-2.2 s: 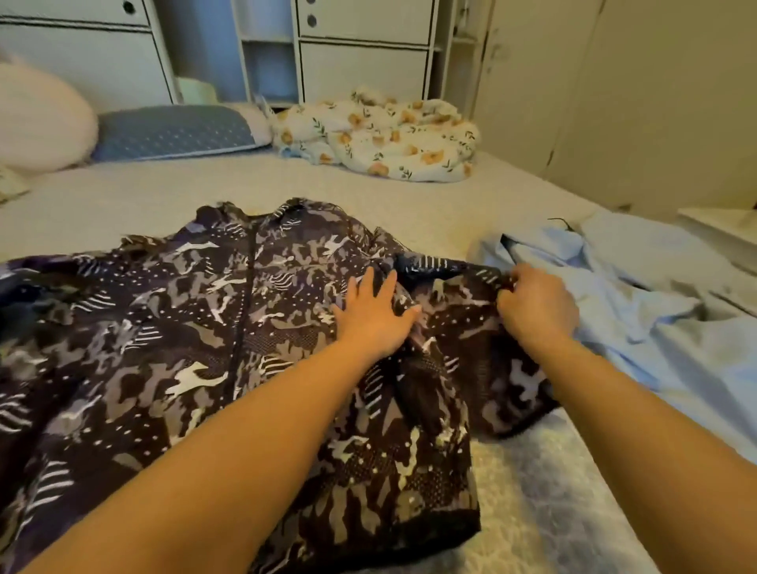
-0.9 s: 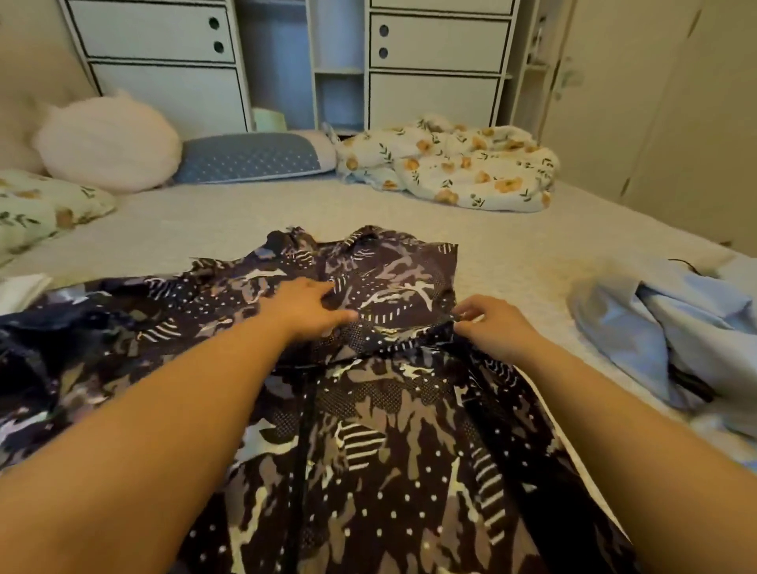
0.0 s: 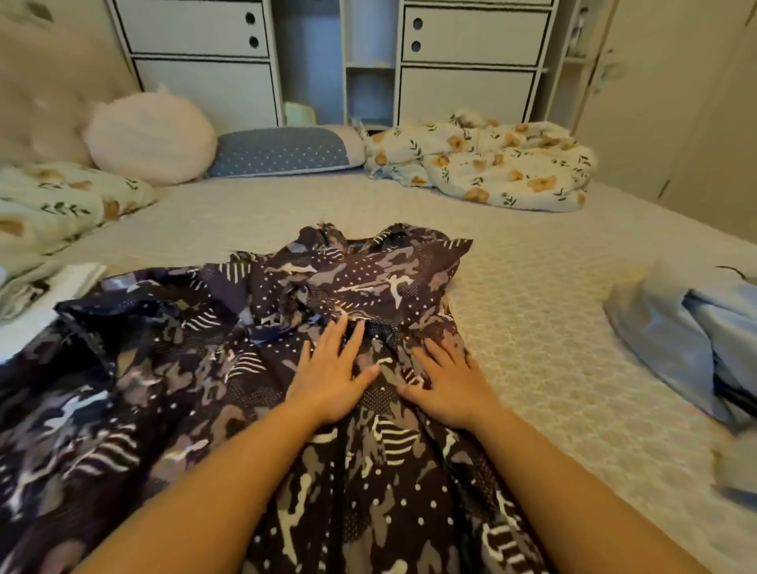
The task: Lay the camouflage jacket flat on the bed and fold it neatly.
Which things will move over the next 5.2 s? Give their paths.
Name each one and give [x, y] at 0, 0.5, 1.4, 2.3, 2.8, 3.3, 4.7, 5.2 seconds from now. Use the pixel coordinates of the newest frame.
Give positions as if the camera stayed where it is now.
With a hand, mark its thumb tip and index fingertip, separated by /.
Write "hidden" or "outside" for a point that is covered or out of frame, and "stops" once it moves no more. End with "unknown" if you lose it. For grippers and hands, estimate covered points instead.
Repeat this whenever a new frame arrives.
camouflage jacket: [302, 385] [239, 492] [237, 520] outside outside [281, 436] [282, 375] [283, 383]
left hand: [377, 361]/[362, 317] outside outside outside outside [295, 392]/[267, 344] [49, 319]/[26, 326] [360, 265]/[368, 227]
right hand: [395, 382]/[411, 341] outside/[534, 548] outside outside outside [310, 359]/[315, 321] [198, 394]/[227, 358] [375, 249]/[367, 241]

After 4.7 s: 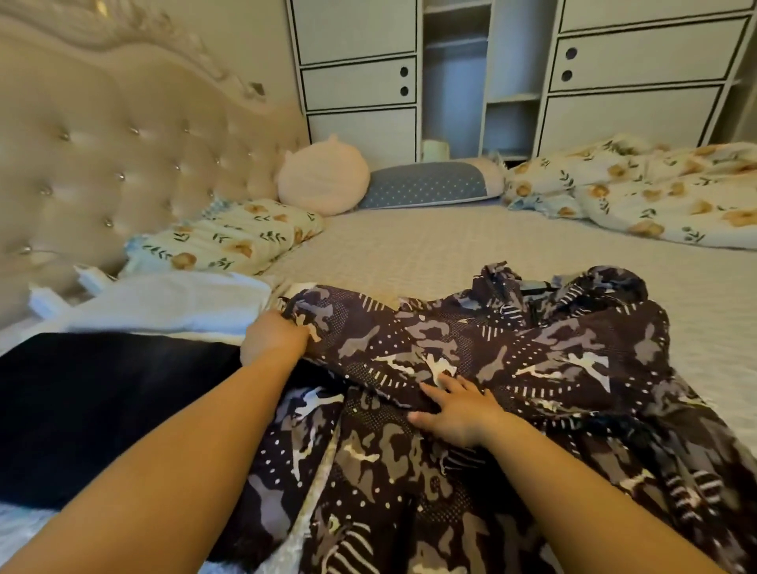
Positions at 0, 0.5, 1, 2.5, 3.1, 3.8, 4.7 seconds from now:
camouflage jacket: [479, 402] [496, 412] [505, 394] [479, 420] [473, 415] [556, 401] [582, 397]
left hand: [305, 327]/[289, 330] [595, 308]/[598, 270] [639, 388]/[607, 356] [580, 370]/[558, 344] [290, 379]/[278, 358] [481, 279]/[486, 277] [513, 308]/[512, 304]
right hand: [409, 407]/[420, 378] [591, 291]/[579, 282] outside [619, 377]/[645, 360] [385, 367]/[389, 339] [571, 266]/[578, 272] [650, 329]/[656, 334]

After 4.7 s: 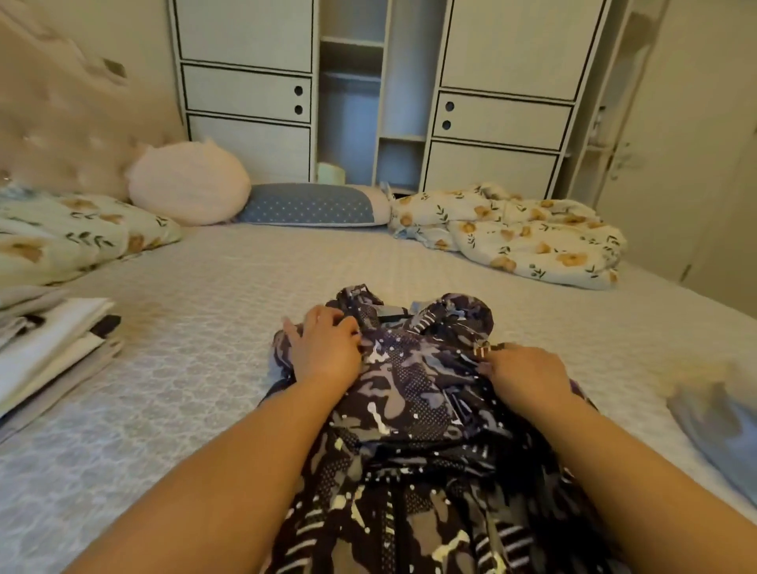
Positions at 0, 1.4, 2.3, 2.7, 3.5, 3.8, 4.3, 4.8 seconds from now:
camouflage jacket: [420, 438] [403, 431] [388, 462] [370, 454] [407, 458] [400, 465] [402, 555] outside
left hand: [356, 336]/[358, 332] [625, 432]/[592, 404] [298, 354]/[297, 345] [267, 380]/[253, 397] [431, 363]/[440, 358] [403, 399]/[387, 364] [382, 556]/[350, 469] unknown
right hand: [482, 360]/[490, 365] [745, 417]/[750, 430] [401, 383]/[402, 357] [362, 425]/[375, 387] [464, 363]/[460, 341] [416, 408]/[419, 379] [413, 542]/[432, 484] outside

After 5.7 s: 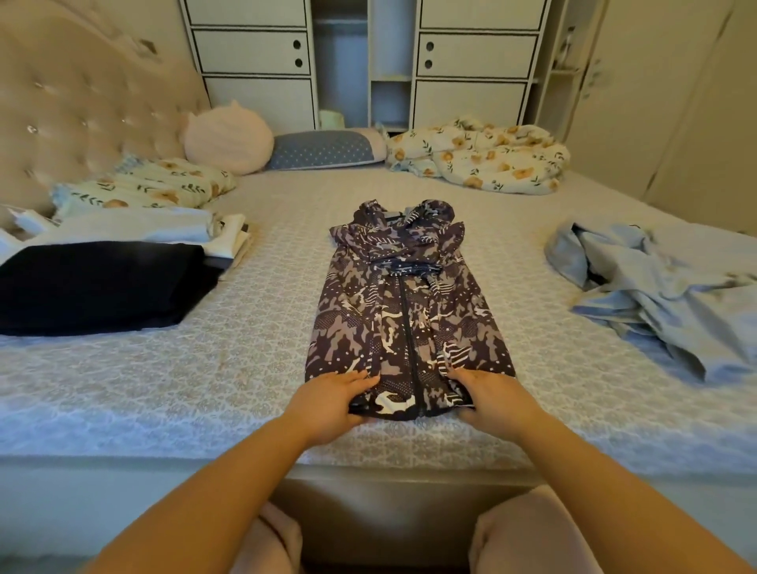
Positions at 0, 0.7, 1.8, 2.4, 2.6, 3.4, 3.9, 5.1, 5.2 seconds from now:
camouflage jacket: [405, 310] [407, 308] [405, 321] [401, 317] [402, 300] [403, 310] [405, 316] [407, 346] [403, 349]
left hand: [371, 414]/[380, 369] [332, 379]/[341, 381] [330, 293]/[318, 305] [360, 257]/[345, 251] [369, 252]/[372, 257] [393, 265]/[379, 252] [375, 367]/[365, 333] [321, 311]/[313, 321] [322, 312]/[315, 325]
right hand: [452, 406]/[443, 368] [513, 378]/[507, 386] [471, 297]/[483, 306] [414, 263]/[442, 250] [419, 272]/[444, 251] [404, 290]/[404, 275] [444, 389]/[441, 349] [495, 299]/[497, 307] [493, 307]/[494, 318]

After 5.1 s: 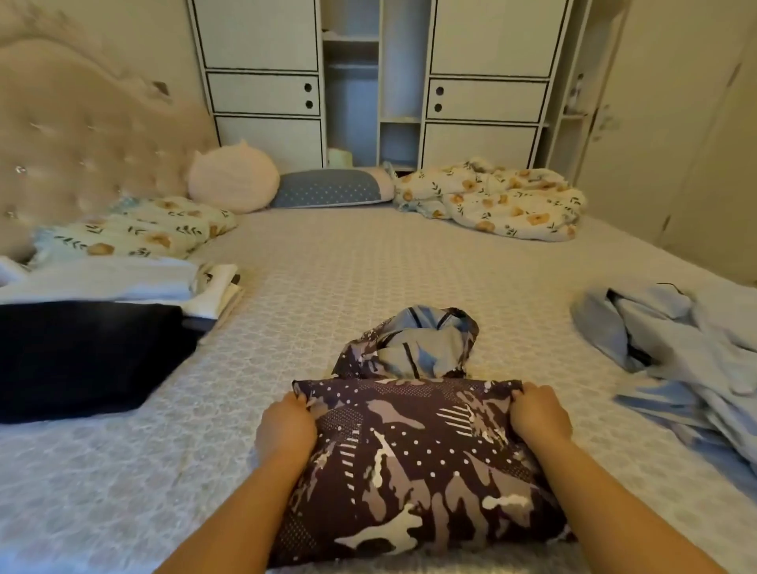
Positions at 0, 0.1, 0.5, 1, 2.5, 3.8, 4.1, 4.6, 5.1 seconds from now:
camouflage jacket: [414, 444] [409, 443] [423, 446] [418, 387] [401, 382] [411, 452] [418, 452] [412, 453] [175, 366]
left hand: [311, 396]/[301, 405] [312, 395]/[303, 410] [366, 349]/[348, 338] [357, 326]/[358, 329] [371, 336]/[361, 323] [423, 443]/[403, 449] [392, 481]/[400, 435] [340, 442]/[275, 417] [89, 349]/[46, 329]
right hand: [522, 387]/[523, 393] [518, 394]/[519, 404] [485, 361]/[503, 354] [464, 323]/[463, 323] [420, 340]/[431, 325] [435, 369]/[426, 361] [445, 464]/[438, 425] [476, 424]/[514, 434] [279, 343]/[294, 333]

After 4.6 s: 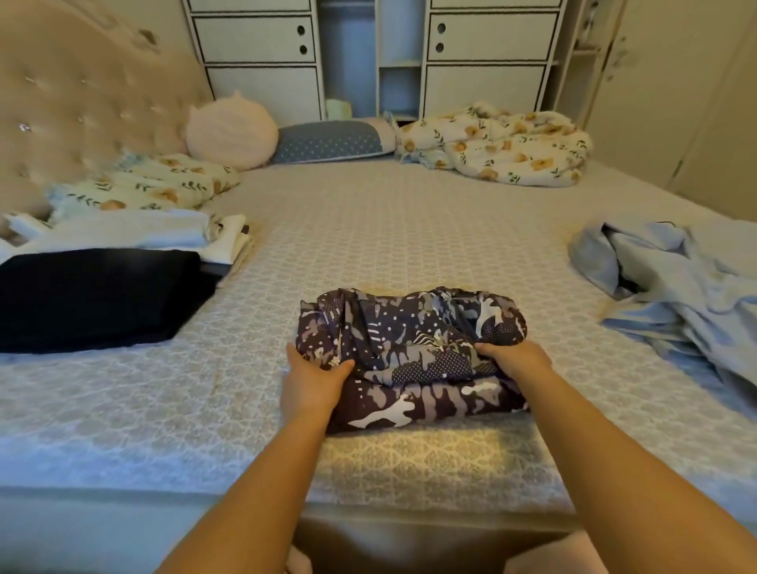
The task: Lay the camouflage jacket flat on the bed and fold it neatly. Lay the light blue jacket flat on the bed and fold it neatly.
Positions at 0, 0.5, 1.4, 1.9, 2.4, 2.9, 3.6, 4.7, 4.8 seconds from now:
camouflage jacket: [414, 359] [110, 280] [23, 252] [52, 255] [189, 246] stops
light blue jacket: [680, 290] [680, 290] [680, 290] [680, 290] [680, 290] outside [723, 334] [488, 314] [483, 317]
left hand: [351, 360]/[292, 343] [123, 283]/[83, 266] [83, 244]/[77, 230] [71, 257]/[69, 252] [326, 292]/[325, 259] [571, 356]/[574, 320] [562, 269]/[597, 260] [410, 256]/[422, 251] [416, 277]/[420, 274]
right hand: [473, 343]/[507, 353] [292, 275]/[304, 267] [107, 235]/[137, 220] [129, 262]/[153, 246] [347, 295]/[350, 273] [667, 339]/[701, 309] [672, 333]/[672, 315] [591, 310]/[604, 297] [601, 317]/[613, 313]

